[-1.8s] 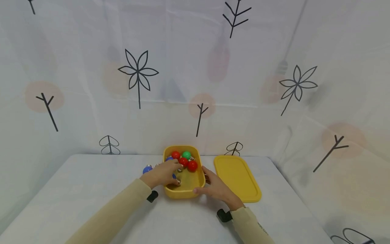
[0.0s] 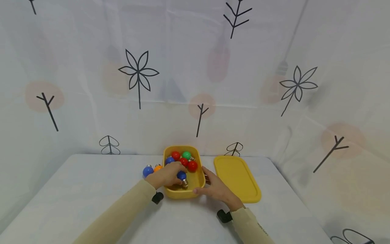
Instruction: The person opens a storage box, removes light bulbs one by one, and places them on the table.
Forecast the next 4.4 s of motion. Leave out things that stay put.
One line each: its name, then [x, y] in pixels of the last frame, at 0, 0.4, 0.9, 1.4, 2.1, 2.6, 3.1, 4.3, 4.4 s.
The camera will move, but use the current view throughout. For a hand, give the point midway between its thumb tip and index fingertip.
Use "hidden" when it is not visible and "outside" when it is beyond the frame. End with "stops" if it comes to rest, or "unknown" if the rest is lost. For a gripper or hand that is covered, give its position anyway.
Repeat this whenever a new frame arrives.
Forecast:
blue light bulb: [182, 178] [178, 171] [167, 166] [152, 167] [135, 169] [137, 170] [139, 169] stops
left hand: [190, 179] [186, 174] [175, 169] [160, 168] [144, 171] [144, 172] [146, 169] [144, 166] [144, 165]

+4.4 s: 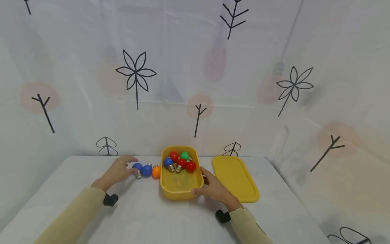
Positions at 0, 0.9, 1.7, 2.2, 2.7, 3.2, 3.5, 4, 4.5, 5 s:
left hand: [142, 166] [170, 167] [185, 167] [188, 165] [189, 166] [190, 167] [189, 169] stops

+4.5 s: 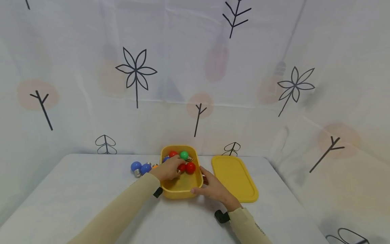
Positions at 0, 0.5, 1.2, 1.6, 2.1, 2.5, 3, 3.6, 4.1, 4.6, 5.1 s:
red light bulb: [182, 168] [182, 168] [177, 165] [171, 166] [159, 165] [147, 167] [135, 167] [124, 167] stops
left hand: [189, 172] [190, 171] [186, 167] [180, 168] [167, 168] [155, 169] [142, 169] [131, 168] stops

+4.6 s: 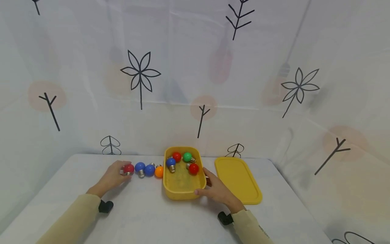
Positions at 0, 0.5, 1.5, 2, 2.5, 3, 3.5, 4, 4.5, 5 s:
left hand: [135, 171] [134, 170] [144, 168] [159, 173] [170, 169] [181, 166] [186, 164] stops

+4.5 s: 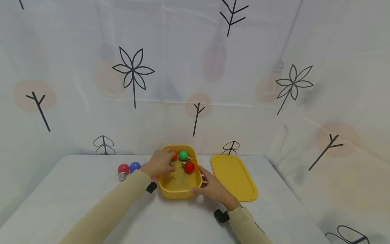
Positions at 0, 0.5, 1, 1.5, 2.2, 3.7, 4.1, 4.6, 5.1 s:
blue light bulb: [170, 163] [171, 163] [174, 164] [175, 166] [178, 169] [164, 161] [149, 166] [151, 177] [154, 178]
left hand: [181, 164] [182, 164] [185, 167] [184, 170] [186, 173] [173, 165] [158, 168] [158, 178] [161, 180]

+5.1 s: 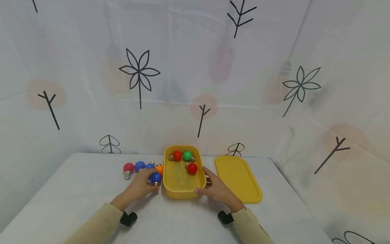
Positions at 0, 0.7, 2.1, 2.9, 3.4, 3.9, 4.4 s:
left hand: [163, 181] [165, 182] [160, 181] [177, 166] [188, 161] [196, 160] [200, 160]

